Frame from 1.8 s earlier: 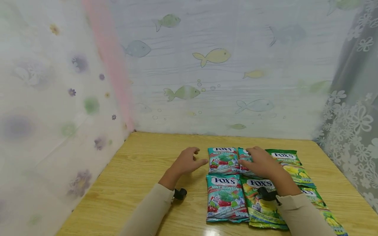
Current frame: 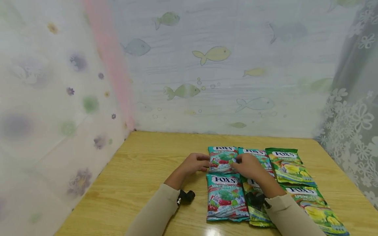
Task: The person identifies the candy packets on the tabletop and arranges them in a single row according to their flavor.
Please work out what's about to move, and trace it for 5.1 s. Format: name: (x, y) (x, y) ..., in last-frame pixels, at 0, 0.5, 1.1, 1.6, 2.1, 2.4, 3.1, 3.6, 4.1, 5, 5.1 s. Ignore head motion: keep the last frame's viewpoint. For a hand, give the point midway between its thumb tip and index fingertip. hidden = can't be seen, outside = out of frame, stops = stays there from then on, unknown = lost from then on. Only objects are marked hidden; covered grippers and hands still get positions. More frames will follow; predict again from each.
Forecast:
teal Fox's mint candy packet: (223, 159) (221, 159) (220, 159) (217, 155) (203, 151) (194, 148) (179, 149) (168, 153) (161, 155) (157, 155) (156, 155)
left hand: (210, 160) (208, 160) (207, 159) (205, 154) (192, 151) (183, 148) (168, 148) (157, 151) (149, 153) (143, 156) (143, 156)
right hand: (232, 167) (231, 162) (229, 161) (226, 156) (211, 153) (203, 150) (187, 151) (176, 155) (166, 159) (162, 165) (162, 165)

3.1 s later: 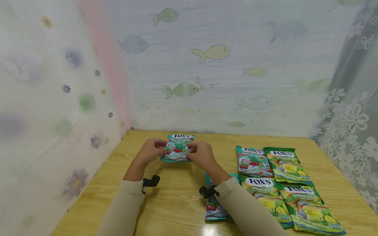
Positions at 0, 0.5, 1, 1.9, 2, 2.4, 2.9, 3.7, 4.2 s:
teal Fox's mint candy packet: (178, 148) (167, 152) (159, 154) (155, 155) stops
left hand: (166, 147) (156, 150) (147, 152) (140, 155) (140, 155) (141, 156) (141, 156) (146, 147) (157, 144)
right hand: (185, 150) (174, 154) (164, 158) (160, 164) (160, 164) (160, 166) (160, 165) (163, 161) (177, 154)

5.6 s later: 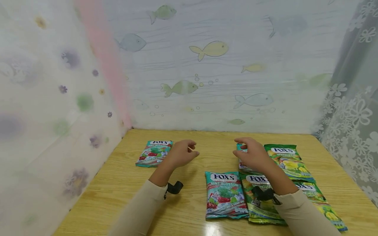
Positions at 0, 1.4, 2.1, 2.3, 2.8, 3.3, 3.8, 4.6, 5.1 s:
teal Fox's mint candy packet: (246, 155) (252, 158) (253, 158) (252, 157) (253, 158) (253, 159) (253, 155) (242, 151) (231, 149)
left hand: (197, 148) (238, 157) (241, 157) (242, 159) (242, 162) (242, 163) (242, 158) (229, 149) (219, 147)
right hand: (232, 145) (260, 153) (259, 154) (260, 154) (260, 154) (263, 160) (261, 151) (251, 146) (240, 144)

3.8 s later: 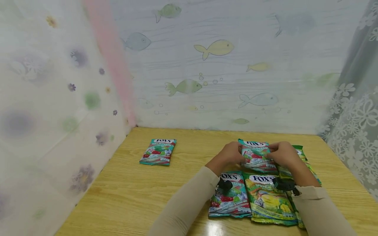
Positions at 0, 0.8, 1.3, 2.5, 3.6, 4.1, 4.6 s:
teal Fox's mint candy packet: (256, 155) (246, 151) (235, 148) (210, 147) (190, 152) (186, 154) (186, 154)
left hand: (245, 157) (233, 149) (222, 146) (197, 147) (179, 149) (175, 150) (175, 152)
right hand: (265, 151) (255, 146) (244, 144) (220, 143) (199, 147) (195, 150) (193, 154)

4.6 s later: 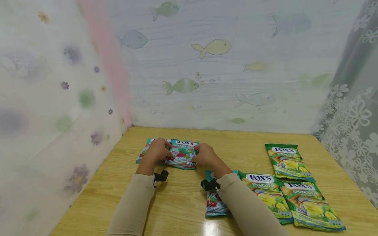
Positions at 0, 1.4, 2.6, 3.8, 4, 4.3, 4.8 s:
teal Fox's mint candy packet: (182, 154) (172, 154) (171, 153) stops
left hand: (172, 151) (160, 151) (158, 151) (184, 151) (194, 157) (202, 168) (204, 178)
right hand: (190, 154) (178, 155) (178, 154) (197, 161) (206, 164) (221, 169) (231, 176)

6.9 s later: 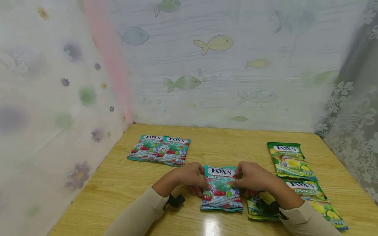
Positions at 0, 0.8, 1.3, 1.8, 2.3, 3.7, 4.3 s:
teal Fox's mint candy packet: (221, 188) (221, 186) (220, 183) (218, 177) (215, 168) (201, 152) (202, 155)
left hand: (207, 182) (207, 181) (206, 176) (205, 170) (201, 161) (189, 150) (190, 152)
right hand: (231, 181) (229, 179) (228, 176) (228, 170) (224, 160) (212, 151) (213, 154)

